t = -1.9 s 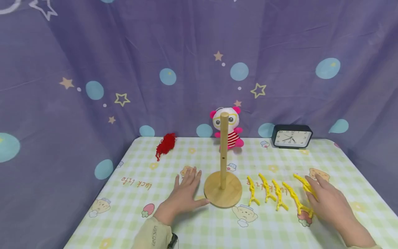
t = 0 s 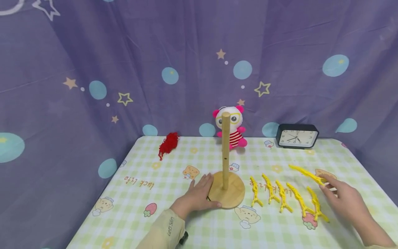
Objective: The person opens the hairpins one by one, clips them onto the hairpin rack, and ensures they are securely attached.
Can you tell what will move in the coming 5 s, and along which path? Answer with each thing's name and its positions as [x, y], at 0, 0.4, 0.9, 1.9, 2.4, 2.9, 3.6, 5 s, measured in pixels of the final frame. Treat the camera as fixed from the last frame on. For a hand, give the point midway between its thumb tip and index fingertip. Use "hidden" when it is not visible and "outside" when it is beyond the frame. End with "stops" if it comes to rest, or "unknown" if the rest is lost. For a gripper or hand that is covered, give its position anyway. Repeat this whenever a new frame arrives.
yellow hairpin: [308, 174] [290, 169] [272, 172] [231, 180] [228, 183] stops
right hand: [314, 181] [299, 175] [280, 176] [239, 180] [235, 182] [251, 182] [299, 196] [314, 212]

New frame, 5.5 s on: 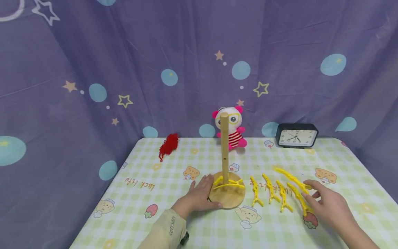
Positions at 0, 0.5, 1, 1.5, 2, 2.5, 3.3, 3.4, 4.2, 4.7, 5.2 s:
yellow hairpin: [293, 179] [263, 177] [243, 177] [230, 178] [229, 181] stops
yellow hairpin: [300, 199] [300, 199] [300, 199] [300, 199] [300, 199] [300, 199] [300, 199] [300, 199] [300, 198] [300, 198] [298, 188]
right hand: [298, 189] [269, 181] [251, 179] [236, 179] [236, 179] [257, 183] [291, 193] [293, 194] [297, 211] [298, 210] [297, 197]

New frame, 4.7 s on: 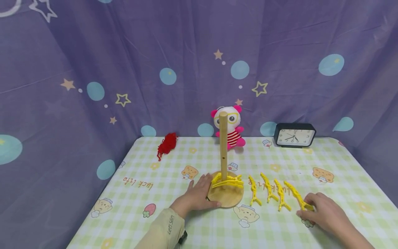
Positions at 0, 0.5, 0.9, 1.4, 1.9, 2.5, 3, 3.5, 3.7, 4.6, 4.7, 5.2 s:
yellow hairpin: [298, 196] [296, 187] [288, 178] [276, 174] [270, 176] [257, 176] [238, 176] [228, 176] stops
right hand: [295, 209] [295, 196] [288, 184] [278, 181] [274, 179] [265, 177] [246, 176] [234, 174] [232, 175] [264, 178] [268, 179] [274, 185]

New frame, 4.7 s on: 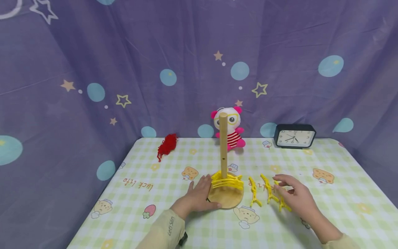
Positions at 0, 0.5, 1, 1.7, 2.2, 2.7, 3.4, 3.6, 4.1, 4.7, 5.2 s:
yellow hairpin: [281, 201] [281, 201] [281, 194] [282, 193] [279, 176] [260, 171] [232, 173] [229, 173] [227, 176] stops
right hand: [268, 180] [274, 186] [277, 205] [279, 204] [282, 183] [265, 176] [238, 173] [235, 174] [239, 175] [263, 187] [264, 195]

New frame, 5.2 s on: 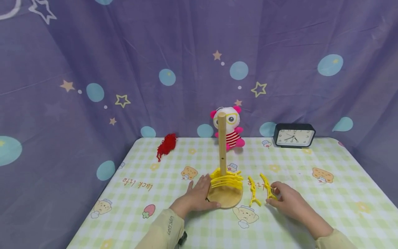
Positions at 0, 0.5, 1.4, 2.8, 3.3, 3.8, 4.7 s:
yellow hairpin: [268, 188] [268, 188] [267, 181] [239, 169] [227, 171] stops
right hand: [264, 194] [262, 200] [265, 194] [250, 172] [235, 170] [235, 170] [252, 196]

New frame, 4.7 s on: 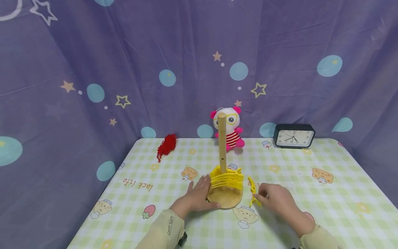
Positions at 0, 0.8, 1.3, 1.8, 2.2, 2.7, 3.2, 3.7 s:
yellow hairpin: [253, 190] [253, 190] [254, 190] [259, 181] [261, 169] [255, 167] [236, 168] [227, 172]
right hand: [252, 197] [247, 204] [249, 204] [257, 192] [264, 176] [264, 171] [245, 169] [233, 169]

